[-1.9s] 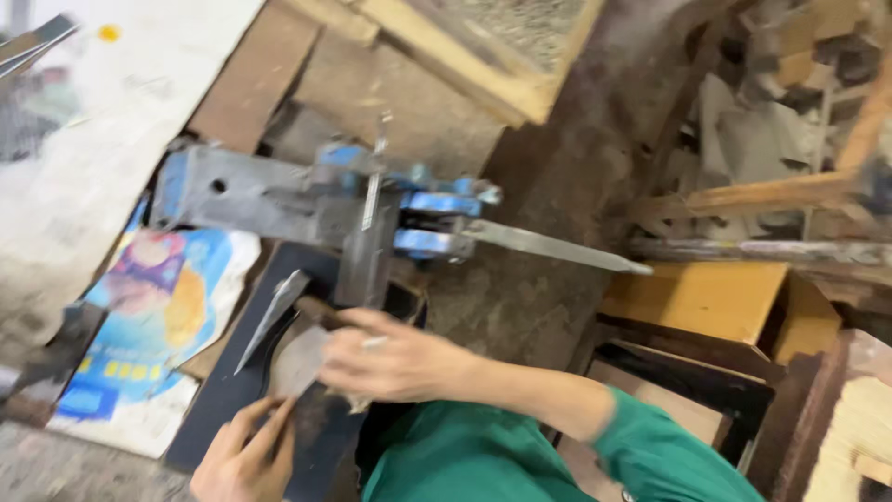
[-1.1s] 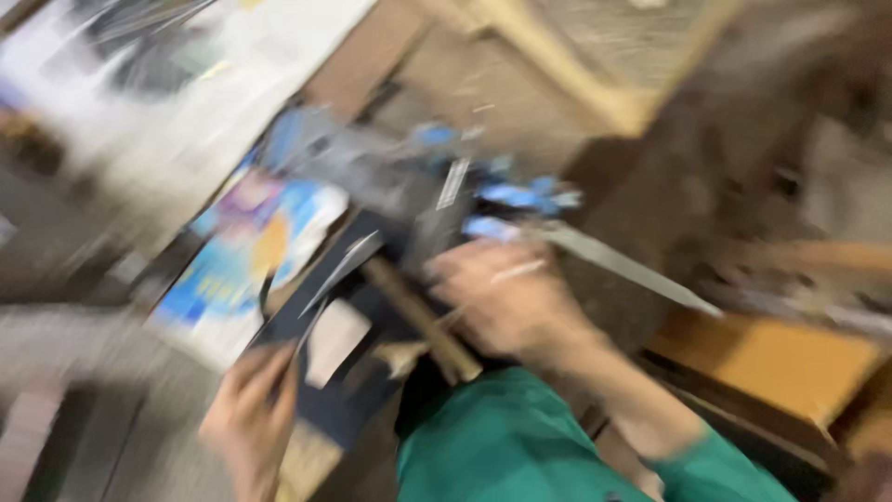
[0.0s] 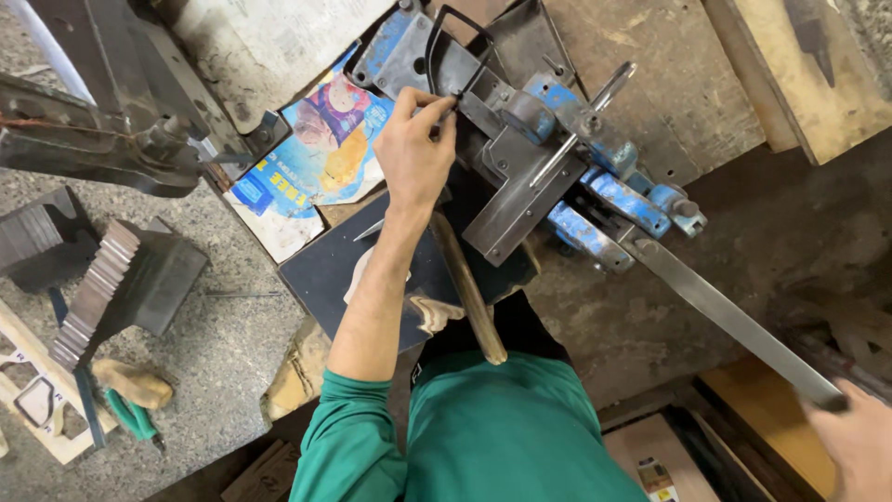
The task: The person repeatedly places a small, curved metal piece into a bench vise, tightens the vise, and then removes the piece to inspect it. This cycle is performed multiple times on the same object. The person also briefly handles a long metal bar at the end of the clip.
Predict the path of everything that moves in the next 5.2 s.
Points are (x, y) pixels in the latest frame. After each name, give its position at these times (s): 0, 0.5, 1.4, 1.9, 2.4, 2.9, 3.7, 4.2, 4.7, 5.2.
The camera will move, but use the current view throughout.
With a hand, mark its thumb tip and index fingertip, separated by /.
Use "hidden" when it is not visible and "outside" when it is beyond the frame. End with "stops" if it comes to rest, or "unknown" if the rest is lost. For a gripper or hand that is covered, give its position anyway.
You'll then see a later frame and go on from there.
curved dark metal strip: (457, 53) (457, 56) (372, 216) (334, 286) (341, 291) (349, 302) (351, 293) stops
pale wooden template block: (365, 273) (365, 273) (365, 273) (365, 273) (370, 289) (376, 300) (374, 294) (375, 294) (381, 292) (384, 292)
long steel vise lever: (736, 323) (746, 320) (664, 333) stops
left hand: (450, 109)/(450, 97) (446, 109)/(451, 92) (310, 269)/(315, 254) (332, 324)/(322, 312) (334, 328)/(326, 314) (334, 326)/(305, 305) (340, 324)/(312, 304) (337, 325)/(314, 309) (332, 329)/(316, 312) (320, 334)/(316, 325)
right hand: (795, 387)/(815, 389) (791, 381)/(818, 383) (566, 275)/(567, 258) (354, 259)/(344, 254) (361, 270)/(356, 266) (383, 318)/(362, 266) (385, 314)/(347, 291) (375, 312)/(355, 290) (372, 315)/(353, 295) (375, 315)/(355, 305)

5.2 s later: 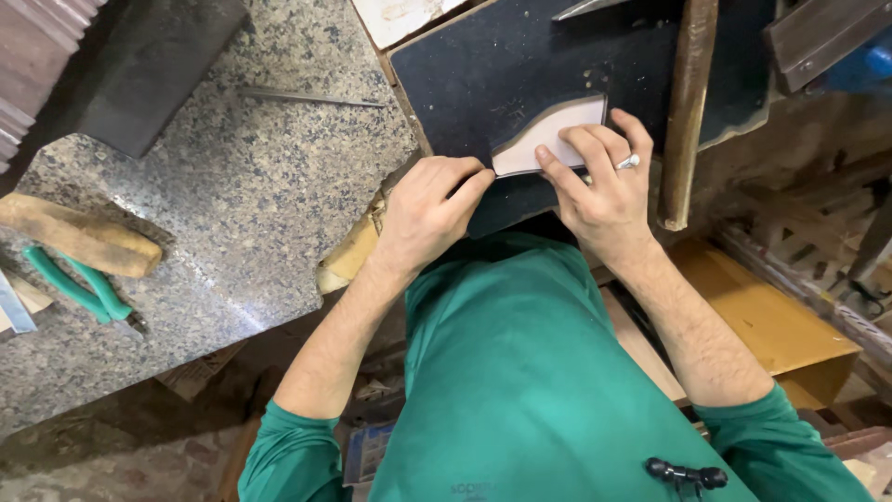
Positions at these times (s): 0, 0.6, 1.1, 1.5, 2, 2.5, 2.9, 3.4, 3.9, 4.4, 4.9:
curved dark metal strip: (551, 132) (547, 131) (542, 130) (546, 137) (555, 118) outside outside outside outside outside outside
pale wooden template block: (551, 139) (545, 138) (538, 138) (538, 141) (542, 126) (551, 90) stops
long steel vise lever: (872, 240) (872, 240) (872, 240) (872, 240) (872, 240) (834, 179) (799, 218) (770, 217) (775, 209) (770, 208) (756, 210)
left hand: (478, 189)/(487, 173) (481, 187)/(490, 174) (479, 191)/(487, 173) (476, 190)/(486, 172) (472, 171)/(482, 159) outside outside outside outside outside outside
right hand: (550, 168)/(540, 150) (550, 164)/(538, 151) (565, 171)/(569, 160) (611, 169)/(595, 155) (656, 150)/(632, 137) (823, 231)/(849, 224) (822, 278)/(835, 283) (814, 265)/(822, 279) (820, 264)/(828, 269) (809, 268)/(828, 281) (799, 269)/(813, 285)

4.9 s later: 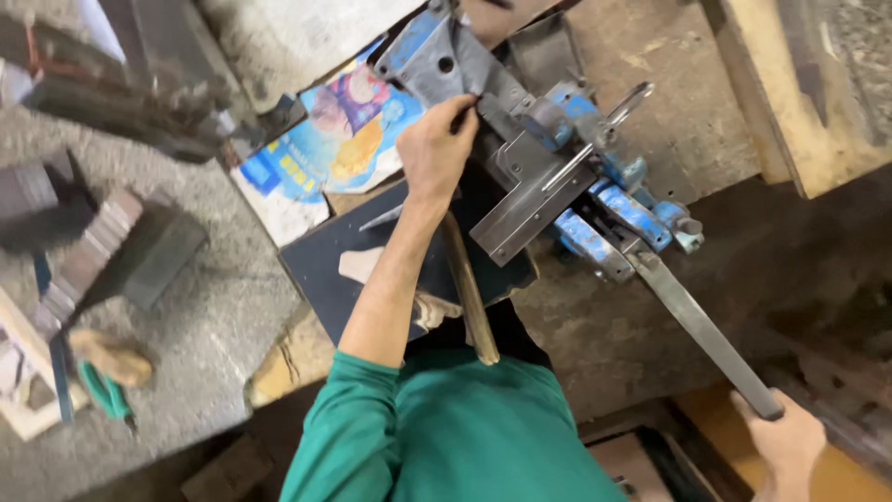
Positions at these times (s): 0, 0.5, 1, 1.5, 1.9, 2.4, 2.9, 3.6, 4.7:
curved dark metal strip: (481, 53) (419, 69) (310, 281) (248, 305) (215, 312) (186, 325) (170, 336) (189, 347) (202, 341)
pale wooden template block: (367, 265) (367, 265) (367, 265) (365, 272) (302, 305) (227, 322) (228, 326) (243, 340) (226, 362)
long steel vise lever: (708, 335) (697, 322) (671, 348) stops
left hand: (469, 112)/(466, 100) (415, 135)/(411, 121) (265, 298)/(251, 252) (247, 294)/(268, 273) (195, 305)/(226, 309) (163, 321)/(196, 307) (151, 340)/(187, 323) (174, 345)/(194, 329) (198, 370)/(174, 322)
right hand: (754, 403)/(778, 423) (724, 367)/(755, 348) (321, 313)/(318, 302) (345, 294)/(343, 244) (264, 352)/(279, 288) (203, 366)/(184, 312) (216, 367)/(193, 317) (244, 375)/(207, 319) (258, 415)/(247, 323)

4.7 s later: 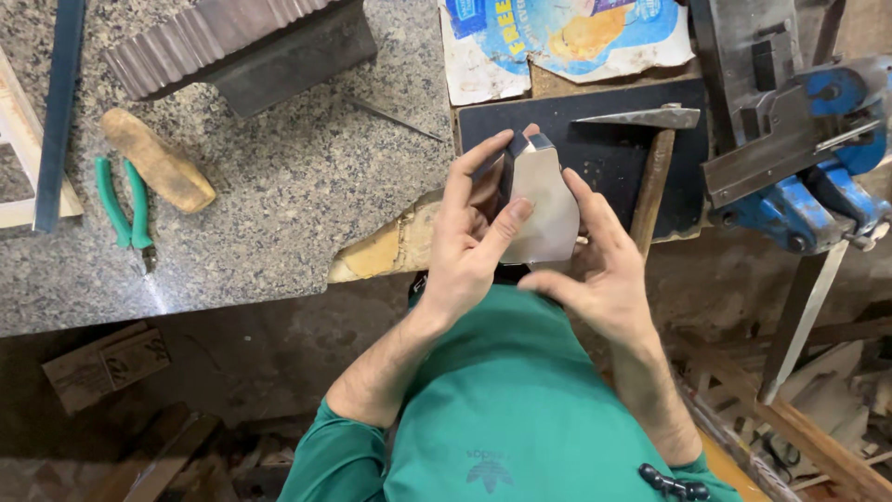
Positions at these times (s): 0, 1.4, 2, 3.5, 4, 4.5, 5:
curved dark metal strip: (510, 174) (537, 158) (539, 166) (539, 155) (528, 154) (510, 155) (515, 158)
pale wooden template block: (538, 209) (548, 224) (520, 229) (497, 171) stops
left hand: (525, 204)/(504, 137) (512, 204)/(527, 157) (511, 181)/(524, 167) (529, 201)/(559, 191) (516, 202)/(546, 176) (490, 201)/(521, 182) (497, 202)/(516, 190)
right hand: (524, 282)/(568, 176) (523, 299)/(576, 196) (570, 209)/(533, 199) (561, 218)/(570, 209) (571, 218)/(581, 200) (561, 219)/(567, 206) (551, 212)/(557, 199)

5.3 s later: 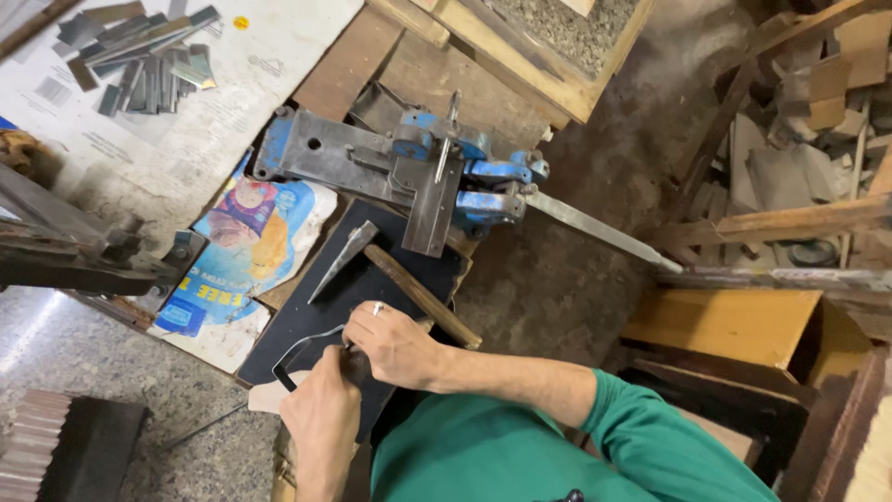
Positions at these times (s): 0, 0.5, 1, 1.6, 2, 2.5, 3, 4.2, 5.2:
curved dark metal strip: (304, 354) (302, 326) (312, 302) (341, 371) (335, 356) (350, 340) (295, 318) (279, 359) (245, 385)
pale wooden template block: (273, 396) (273, 396) (273, 396) (273, 396) (273, 396) (273, 396) (273, 396) (313, 320) (287, 384)
left hand: (335, 369)/(337, 360) (344, 327)/(336, 331) (357, 289)/(340, 302) (287, 351)/(291, 353) (275, 342)/(285, 335) (333, 336)/(304, 318) (277, 334)/(269, 316) (221, 374)/(247, 333) (296, 405)/(268, 388)
right hand: (359, 346)/(351, 338) (352, 317)/(351, 310) (355, 291)/(356, 285) (350, 346)/(345, 310) (322, 316)/(322, 315) (345, 268)/(346, 263) (393, 290)/(392, 281) (329, 376)/(310, 294) (319, 422)/(270, 358)

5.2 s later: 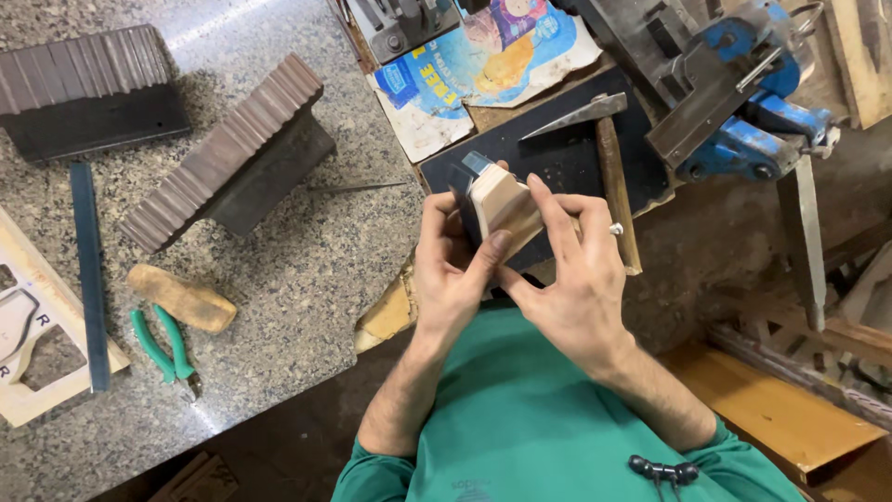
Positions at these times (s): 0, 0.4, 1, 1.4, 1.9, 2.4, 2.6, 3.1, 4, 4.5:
curved dark metal strip: (467, 188) (470, 194) (495, 241) (483, 204) (496, 202) (526, 228) (524, 200) (520, 153) (613, 5) (601, 6)
pale wooden template block: (505, 212) (504, 225) (517, 270) (501, 249) (515, 252) (506, 243) (506, 238) (541, 193) (565, 163) (565, 163)
long steel vise lever: (804, 240) (804, 240) (804, 240) (804, 240) (804, 240) (804, 240) (804, 240) (804, 240) (766, 272) (752, 274)
left hand: (503, 235)/(478, 205) (496, 243)/(473, 209) (505, 284)/(500, 234) (490, 251)/(459, 196) (483, 244)/(484, 220) (477, 228)/(483, 195) (470, 219)/(499, 194) (529, 161)/(523, 140) (623, 37)/(641, 14) (611, 38)/(630, 17)
right hand: (499, 264)/(536, 177) (495, 279)/(540, 196) (535, 258)/(529, 217) (516, 265)/(525, 191) (495, 303)/(535, 209) (555, 249)/(535, 221) (555, 240)/(507, 227) (528, 222)/(562, 181) (755, 318)/(771, 320) (766, 324)/(777, 326)

